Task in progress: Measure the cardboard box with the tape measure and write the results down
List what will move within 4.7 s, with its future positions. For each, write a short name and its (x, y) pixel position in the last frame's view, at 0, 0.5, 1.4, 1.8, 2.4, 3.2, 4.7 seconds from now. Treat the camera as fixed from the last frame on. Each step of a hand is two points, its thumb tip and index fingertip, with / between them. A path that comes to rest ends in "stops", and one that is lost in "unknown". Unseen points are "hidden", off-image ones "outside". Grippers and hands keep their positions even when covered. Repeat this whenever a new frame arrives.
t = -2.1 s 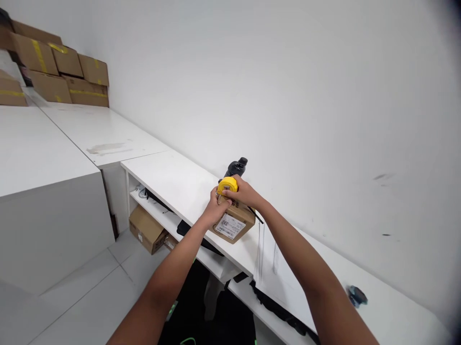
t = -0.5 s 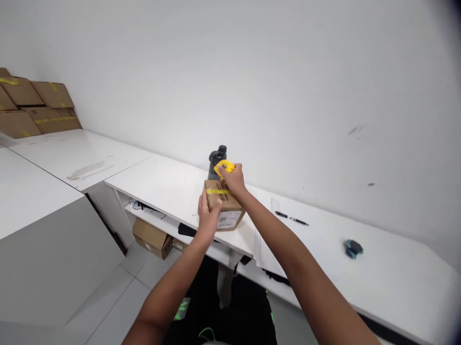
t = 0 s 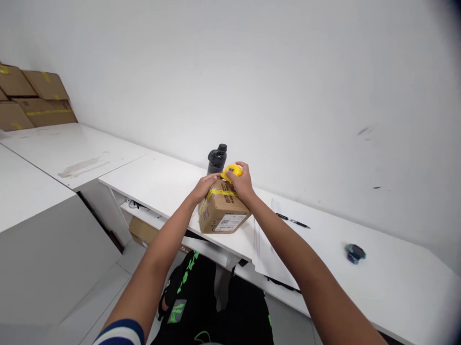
small cardboard box with yellow tape and white label: (223, 209) (220, 211) (218, 207) (221, 208) (202, 210) (197, 214) (227, 213)
yellow tape measure: (233, 172) (219, 174) (229, 204) (219, 172) (200, 177) (182, 186) (220, 185)
left hand: (217, 176)/(221, 174) (212, 178)/(212, 184) (212, 179)/(215, 181) (208, 179)/(209, 180) (183, 190)/(178, 188) (180, 201)/(174, 189) (212, 197)/(208, 188)
right hand: (227, 170)/(236, 163) (212, 175)/(216, 167) (222, 204)/(224, 189) (214, 178)/(221, 163) (194, 184)/(199, 169) (179, 192)/(176, 176) (215, 191)/(215, 174)

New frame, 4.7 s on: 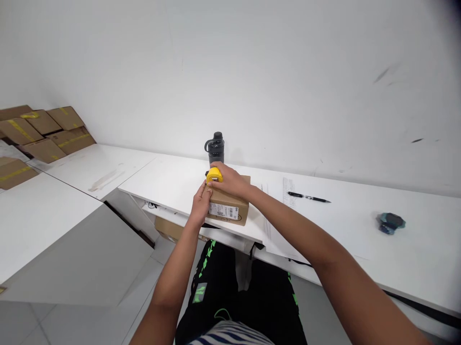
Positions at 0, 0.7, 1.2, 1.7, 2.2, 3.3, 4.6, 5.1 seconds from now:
small cardboard box with yellow tape and white label: (229, 201) (229, 181) stops
yellow tape measure: (214, 175) (360, 239) (302, 197) (275, 187) (277, 189) (278, 189) stops
black pen: (309, 197) (309, 197) (309, 197) (304, 186) (315, 197) stops
left hand: (210, 188)/(207, 180) (245, 195)/(232, 174) (291, 178)/(310, 187) (264, 175)/(281, 178) (267, 177)/(278, 179) (270, 177)/(277, 180) (270, 175)/(278, 181) (274, 176)/(281, 183)
right hand: (210, 182)/(209, 166) (375, 235)/(365, 230) (313, 200)/(310, 191) (317, 188)/(315, 189) (302, 184)/(297, 193) (295, 190)/(301, 200) stops

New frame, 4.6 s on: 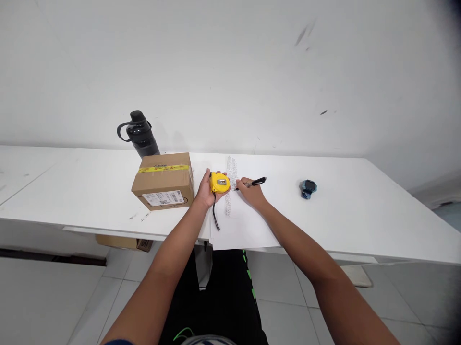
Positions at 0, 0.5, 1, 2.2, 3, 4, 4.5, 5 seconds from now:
yellow tape measure: (220, 183) (221, 185) (220, 184) (231, 211) (201, 211) (201, 162) (192, 162) (192, 165)
black pen: (251, 183) (253, 183) (253, 183) hidden hidden (217, 199) stops
left hand: (210, 168)/(218, 173) (214, 168)/(221, 175) (208, 168)/(224, 175) (251, 224)/(223, 181) (183, 218)/(187, 205) (134, 165)/(121, 175) unknown
right hand: (236, 181)/(242, 189) (238, 181)/(243, 189) (238, 181)/(242, 190) (234, 182)/(218, 187) (191, 193)/(204, 163) (204, 171)/(195, 155) (197, 168)/(187, 160) (198, 168)/(187, 163)

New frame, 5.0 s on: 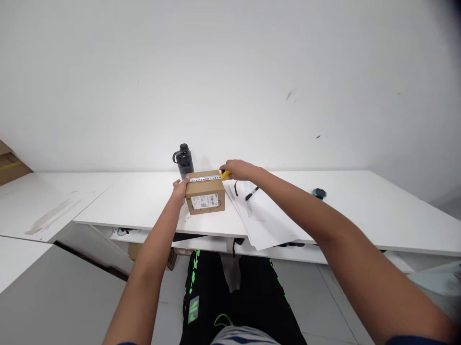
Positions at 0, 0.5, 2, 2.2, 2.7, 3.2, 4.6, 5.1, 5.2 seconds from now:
small cardboard box with yellow tape and white label: (205, 192) (206, 192) (211, 193) (212, 194) (213, 196) (210, 194) (186, 207) (201, 201) (199, 200)
yellow tape measure: (226, 174) (226, 173) (198, 170) (197, 170) (204, 176) (228, 191) (185, 180) (187, 168) (187, 166)
left hand: (189, 176)/(183, 179) (194, 177)/(182, 178) (196, 189)/(191, 179) (196, 190)/(191, 179) (202, 187)/(198, 172) (203, 179)/(203, 170) (170, 204)/(163, 200) (187, 183)/(186, 178) (188, 182)/(186, 176)
right hand: (231, 176)/(222, 173) (231, 176)/(221, 171) (197, 176)/(195, 168) (198, 178)/(193, 166) (205, 183)/(198, 170) (227, 196)/(218, 178) (179, 179)/(189, 169) (183, 173)/(185, 160) (184, 171)/(184, 157)

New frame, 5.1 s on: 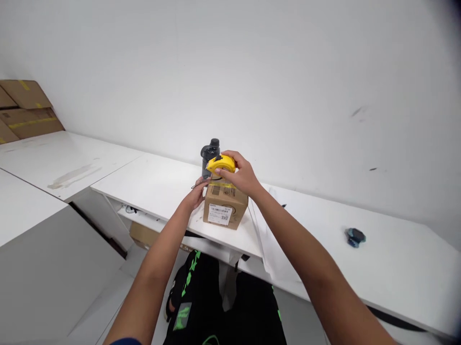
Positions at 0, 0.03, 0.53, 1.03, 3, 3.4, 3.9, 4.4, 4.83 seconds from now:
yellow tape measure: (221, 164) (223, 161) (269, 162) (221, 176) (244, 187) (258, 191) (265, 193) (223, 184) (217, 182)
left hand: (211, 179)/(209, 173) (212, 177)/(209, 171) (221, 177)/(220, 173) (212, 169)/(225, 178) unknown
right hand: (216, 169)/(220, 154) (219, 167)/(221, 151) (249, 176)/(253, 145) (215, 180)/(212, 161) (237, 193)/(236, 177) (250, 197)/(250, 180) (256, 198)/(258, 181) (218, 189)/(218, 171) (211, 185)/(215, 165)

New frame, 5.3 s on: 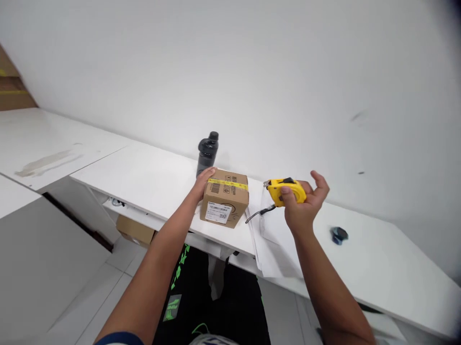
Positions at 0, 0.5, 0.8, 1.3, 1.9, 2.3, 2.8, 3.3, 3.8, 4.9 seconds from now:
small cardboard box with yellow tape and white label: (225, 198) (219, 184) stops
yellow tape measure: (286, 191) (246, 265) (265, 235) (270, 192) (265, 192) stops
black pen: (267, 210) (267, 210) (267, 210) (275, 193) (294, 209) (290, 206) stops
left hand: (216, 169)/(217, 168) (198, 155)/(194, 145) (285, 240)/(271, 222) (277, 196)/(267, 187) (269, 190)/(261, 185) (269, 190)/(264, 180) (269, 190)/(264, 182) (269, 190)/(264, 184) (270, 190)/(266, 178) (270, 190)/(266, 181)
right hand: (284, 184)/(311, 170) (265, 246)/(248, 236) (281, 230)/(267, 219) (281, 198)/(275, 193) (288, 195)/(288, 199) (279, 197)/(281, 208) (278, 200)/(284, 209) (277, 200)/(286, 209) stops

